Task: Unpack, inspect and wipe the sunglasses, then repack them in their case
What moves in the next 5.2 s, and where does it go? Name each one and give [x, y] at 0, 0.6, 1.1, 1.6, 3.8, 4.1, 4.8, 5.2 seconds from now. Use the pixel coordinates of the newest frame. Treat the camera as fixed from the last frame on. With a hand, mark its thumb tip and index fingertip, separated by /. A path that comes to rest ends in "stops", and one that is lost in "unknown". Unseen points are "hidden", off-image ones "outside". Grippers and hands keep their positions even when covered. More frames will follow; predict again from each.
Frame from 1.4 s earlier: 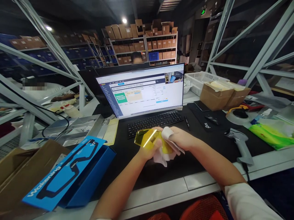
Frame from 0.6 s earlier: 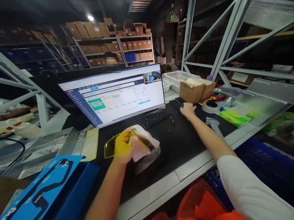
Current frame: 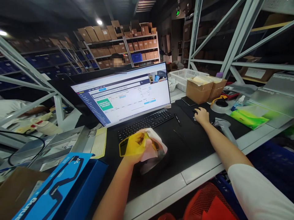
yellow sunglasses lens: [137, 144] [138, 145] [139, 144] [136, 138] [143, 158] [137, 153] [148, 136] [154, 140]
white cleaning cloth: [154, 143] [157, 144] [155, 144] [147, 146] [130, 158] [125, 153] [120, 141] [137, 147]
translucent white lens sleeve: hidden hidden hidden hidden [126, 142] [124, 141] [118, 155] [124, 150]
left hand: [151, 139]/[149, 131] [153, 139]/[151, 132] [154, 142]/[151, 129] [146, 139]/[142, 126] [151, 158]/[143, 155] [144, 151]/[134, 142] [143, 136]/[144, 128] [148, 135]/[151, 132]
right hand: [197, 113]/[195, 110] [196, 113]/[195, 109] [161, 120]/[161, 121] [150, 138]/[153, 142] [148, 138]/[144, 145] [153, 120]/[150, 125] [153, 130]/[155, 137] [152, 133]/[158, 137]

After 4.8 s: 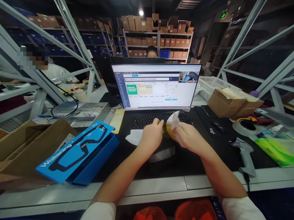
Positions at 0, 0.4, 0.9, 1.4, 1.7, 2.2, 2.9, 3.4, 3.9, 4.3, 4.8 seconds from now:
yellow sunglasses lens: [166, 130] [169, 135] [171, 132] [164, 129] [173, 136] [162, 127] [166, 132] [158, 125] [157, 128] [159, 125] [157, 125]
white cleaning cloth: [174, 121] [171, 134] [188, 134] [190, 137] [194, 142] [199, 118] [202, 120] [204, 106] [207, 129] stops
translucent white lens sleeve: [135, 137] [140, 135] [155, 141] [157, 140] [156, 136] [153, 130] [150, 121] [161, 133] [159, 144] [160, 140] [161, 142]
left hand: [160, 128]/[163, 121] [165, 129]/[168, 127] [170, 131]/[169, 121] [169, 130]/[168, 122] [176, 138]/[175, 130] [166, 125]/[161, 117] [169, 132]/[163, 124] [160, 124]/[158, 113] [157, 126]/[160, 115] [159, 124]/[159, 114] [156, 122]/[162, 116]
right hand: [175, 125]/[173, 133] [170, 129]/[174, 134] [173, 128]/[173, 134] [173, 131]/[172, 137] [174, 131]/[172, 137] [173, 121]/[166, 122] [171, 127]/[166, 126] [198, 105]/[197, 110] [186, 116]/[186, 119] [162, 146]/[162, 148] [162, 140]/[164, 148]

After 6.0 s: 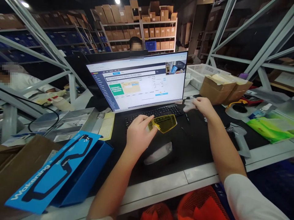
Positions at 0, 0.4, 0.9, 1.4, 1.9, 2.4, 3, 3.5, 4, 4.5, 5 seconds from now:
white cleaning cloth: [190, 105] [178, 130] [162, 129] [159, 128] [166, 126] [164, 128] [162, 128] [165, 127] [170, 132] [176, 131] [167, 129]
right hand: [193, 103]/[195, 107] [176, 114]/[184, 119] [166, 117]/[166, 117] [167, 117]/[165, 119] [168, 115]/[167, 115] [169, 117]/[167, 121] [169, 112]/[170, 123] [169, 114]/[170, 121] [174, 122]/[174, 128] [178, 123]/[176, 130] [166, 121]/[166, 123]

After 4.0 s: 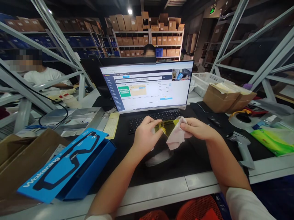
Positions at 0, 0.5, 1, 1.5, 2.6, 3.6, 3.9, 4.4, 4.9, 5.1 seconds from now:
yellow sunglasses lens: [165, 127] [167, 126] [164, 125] [160, 125] [148, 127] [160, 126] [163, 127] [159, 125] [160, 128] [161, 127]
white cleaning cloth: [176, 134] [182, 134] [173, 131] [173, 127] [206, 126] stops
translucent white lens sleeve: hidden hidden hidden hidden [158, 143] [171, 123] [172, 124] [173, 137] [174, 143] [174, 144]
left hand: [160, 128]/[162, 120] [160, 128]/[162, 120] [160, 127]/[161, 120] [157, 127]/[160, 119] [145, 124]/[158, 121] [160, 125]/[163, 120] [163, 126]/[165, 120] [158, 123]/[157, 117] [161, 123]/[160, 121] [162, 123]/[159, 121]
right hand: [179, 125]/[178, 132] [183, 127]/[180, 133] [172, 124]/[170, 126] [175, 116]/[174, 124] [159, 140]/[162, 144] [176, 118]/[179, 126] [179, 119]/[180, 124] [175, 129]/[180, 133] [172, 132]/[179, 139] [172, 134]/[178, 139]

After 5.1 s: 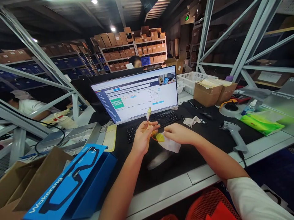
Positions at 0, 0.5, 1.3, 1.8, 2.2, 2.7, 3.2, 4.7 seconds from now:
yellow sunglasses lens: [154, 129] [154, 130] [146, 125] [144, 122] [155, 122] [157, 133] [171, 141] [159, 130]
translucent white lens sleeve: [169, 142] [167, 138] [157, 128] [155, 133] [161, 135] [160, 125] [154, 121] [162, 137]
left hand: [154, 125]/[152, 124] [153, 124]/[151, 122] [145, 121]/[144, 121] [146, 121]/[143, 120] [157, 127]/[152, 121] [159, 132]/[155, 125] [164, 136]/[165, 132] [162, 134]/[157, 123]
right hand: [166, 134]/[172, 138] [164, 130]/[168, 134] [163, 129]/[163, 131] [163, 131]/[162, 134] [161, 133]/[162, 136] [162, 130]/[167, 131] [161, 133]/[167, 138] [163, 126]/[164, 127]

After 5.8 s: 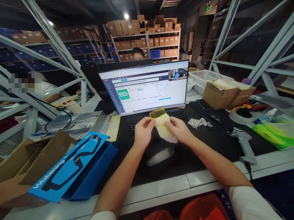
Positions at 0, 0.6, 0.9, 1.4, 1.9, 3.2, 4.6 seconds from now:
yellow sunglasses lens: [161, 120] [160, 125] [161, 130] [165, 131] [167, 134] [173, 136] [172, 151]
translucent white lens sleeve: [166, 130] [158, 139] [161, 137] [165, 137] [166, 138] [173, 136] [172, 151]
left hand: [155, 120]/[154, 120] [151, 119]/[150, 120] [152, 122]/[153, 123] [155, 125]/[156, 126] [156, 127]/[157, 128] [170, 135]/[166, 121] [161, 167]/[161, 154]
right hand: [165, 122]/[166, 126] [165, 121]/[166, 122] [169, 120]/[169, 121] [175, 121]/[174, 124] [179, 123]/[179, 127] [179, 118]/[180, 121] [182, 145]/[181, 145]

